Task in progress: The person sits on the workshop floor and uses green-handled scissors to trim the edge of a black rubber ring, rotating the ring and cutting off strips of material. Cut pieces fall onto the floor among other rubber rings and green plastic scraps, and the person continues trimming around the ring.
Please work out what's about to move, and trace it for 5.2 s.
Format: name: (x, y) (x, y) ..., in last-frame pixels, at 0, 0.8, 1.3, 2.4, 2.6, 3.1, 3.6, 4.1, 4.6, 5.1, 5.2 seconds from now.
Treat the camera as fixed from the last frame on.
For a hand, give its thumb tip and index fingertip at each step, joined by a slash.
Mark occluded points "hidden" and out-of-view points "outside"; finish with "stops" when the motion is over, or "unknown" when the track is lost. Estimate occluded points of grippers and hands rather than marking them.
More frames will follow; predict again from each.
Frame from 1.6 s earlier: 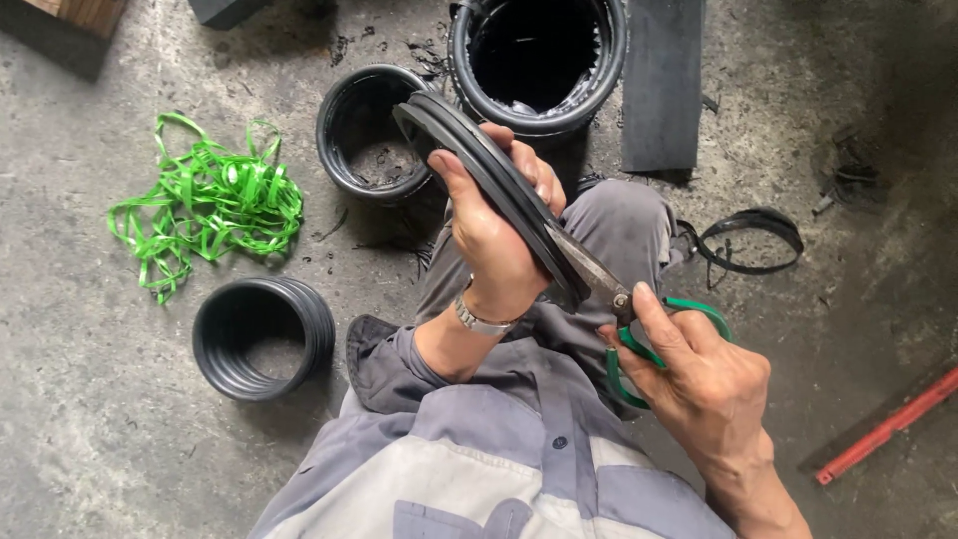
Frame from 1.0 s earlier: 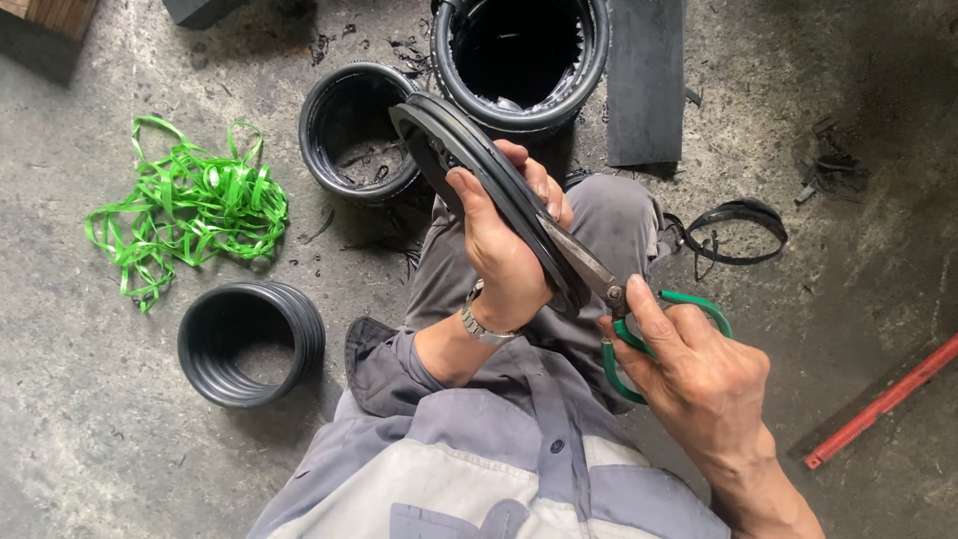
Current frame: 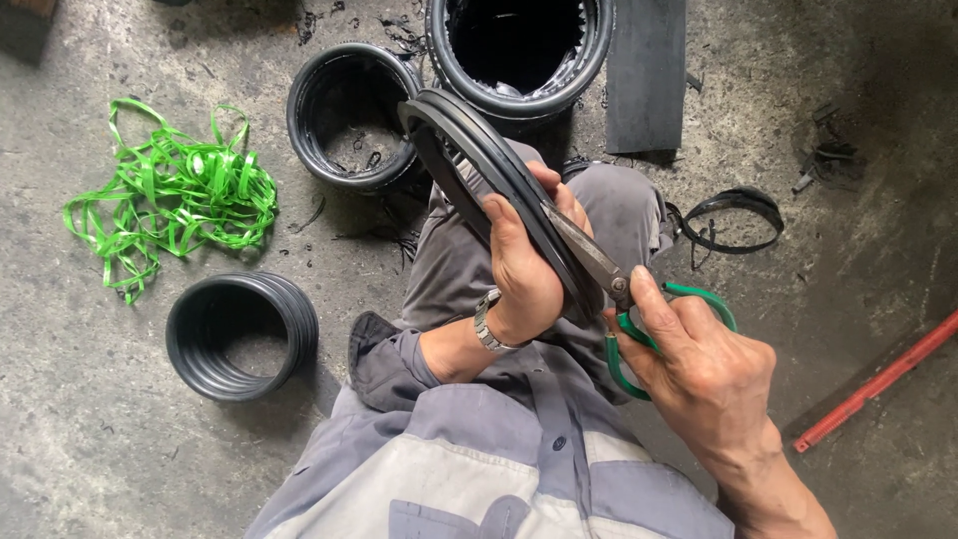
black grooved rubber ring: (500, 204) (518, 217) (526, 245) (461, 178) (465, 180) (462, 181) (466, 182) (482, 193) (501, 204) (499, 203) (482, 193)
green-handled scissors: (623, 289) (632, 283) (622, 290) (599, 289) (601, 287) (597, 289) (599, 284) (603, 280) (604, 274) (636, 274) (651, 273)
left hand: (485, 202)/(549, 179) (533, 242)/(586, 228) (502, 231)/(555, 228) (385, 135)/(471, 108) (396, 143)/(481, 114) (411, 151)/(489, 127) (430, 170)/(509, 147) (468, 196)/(540, 178) (495, 228)/(560, 208) (412, 125)/(505, 103) (397, 122)/(487, 96)
right hand: (615, 329)/(634, 273) (632, 332)/(643, 269) (610, 330)/(633, 264) (591, 320)/(614, 268) (593, 320)/(615, 268) (591, 324)/(609, 270) (592, 325)/(609, 267) (596, 319)/(613, 262) (598, 316)/(615, 254) (607, 310)/(643, 254) (613, 306)/(656, 252)

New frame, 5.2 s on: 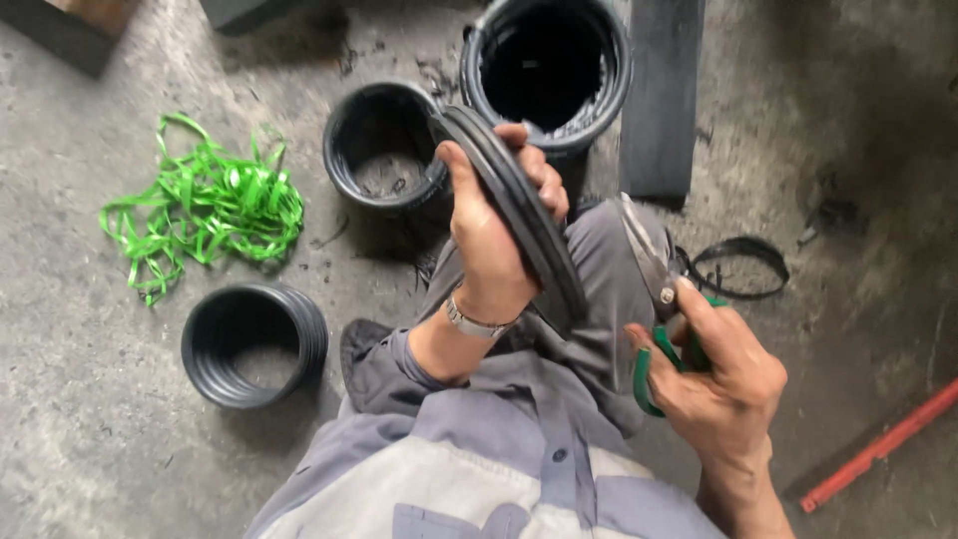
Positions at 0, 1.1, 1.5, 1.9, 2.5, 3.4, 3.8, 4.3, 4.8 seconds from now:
black grooved rubber ring: (512, 214) (510, 191) (512, 192) (516, 199) (525, 201) (548, 236) (556, 238) (504, 210) (514, 214)
green-handled scissors: (668, 299) (631, 300) (630, 300) (631, 298) (653, 308) (651, 300) (661, 308) (638, 311) (637, 310)
left hand: (440, 144)/(524, 128) (467, 146)/(543, 134) (472, 159)/(546, 144) (492, 180)/(560, 165) (506, 186)/(574, 170) (584, 274)/(620, 257) (507, 180)/(575, 176) (471, 199)/(538, 167) (507, 216)/(562, 193)
right hand: (630, 330)/(674, 280) (618, 329)/(647, 284) (619, 330)/(645, 283) (619, 329)/(645, 278) (632, 342)/(668, 287) (633, 336)/(665, 280) (645, 340)/(676, 289) (626, 344)/(655, 290) (629, 345)/(653, 293)

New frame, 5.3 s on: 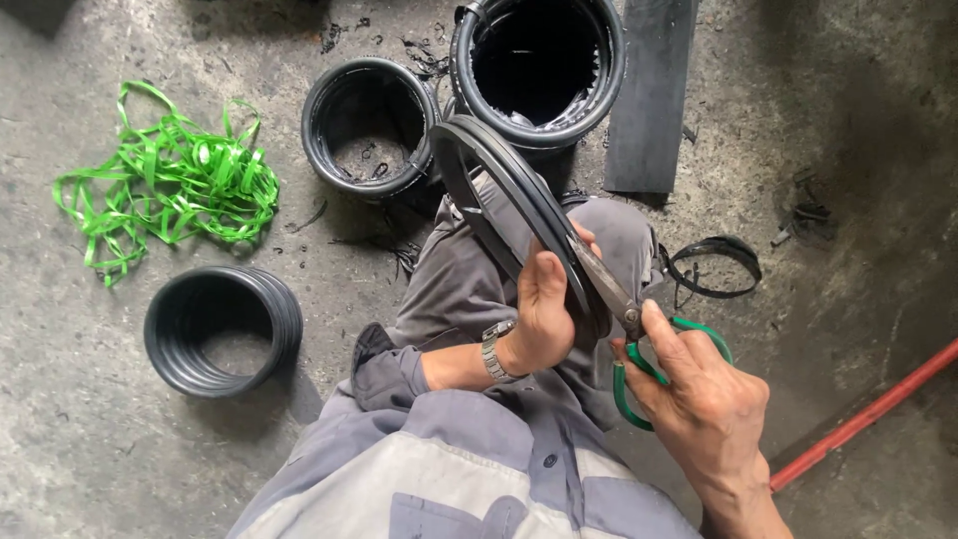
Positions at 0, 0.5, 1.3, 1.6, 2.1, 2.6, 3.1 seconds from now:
black grooved rubber ring: (519, 229) (540, 268) (558, 250) (521, 206) (529, 209) (536, 210) (548, 210)
green-handled scissors: (635, 319) (649, 317) (668, 320) (643, 309) (646, 306) (661, 305) (655, 302)
left hand: (546, 257)/(585, 243) (598, 346)/(622, 317) (539, 217)/(584, 186) (483, 186)/(526, 148) (507, 202)/(547, 168) (519, 207)/(554, 172) (538, 218)/(573, 185)
right hand: (623, 360)/(646, 304) (625, 360)/(656, 299) (631, 348)/(680, 289) (621, 336)/(667, 290) (630, 347)/(666, 290) (636, 336)/(679, 279) (641, 342)/(676, 284)

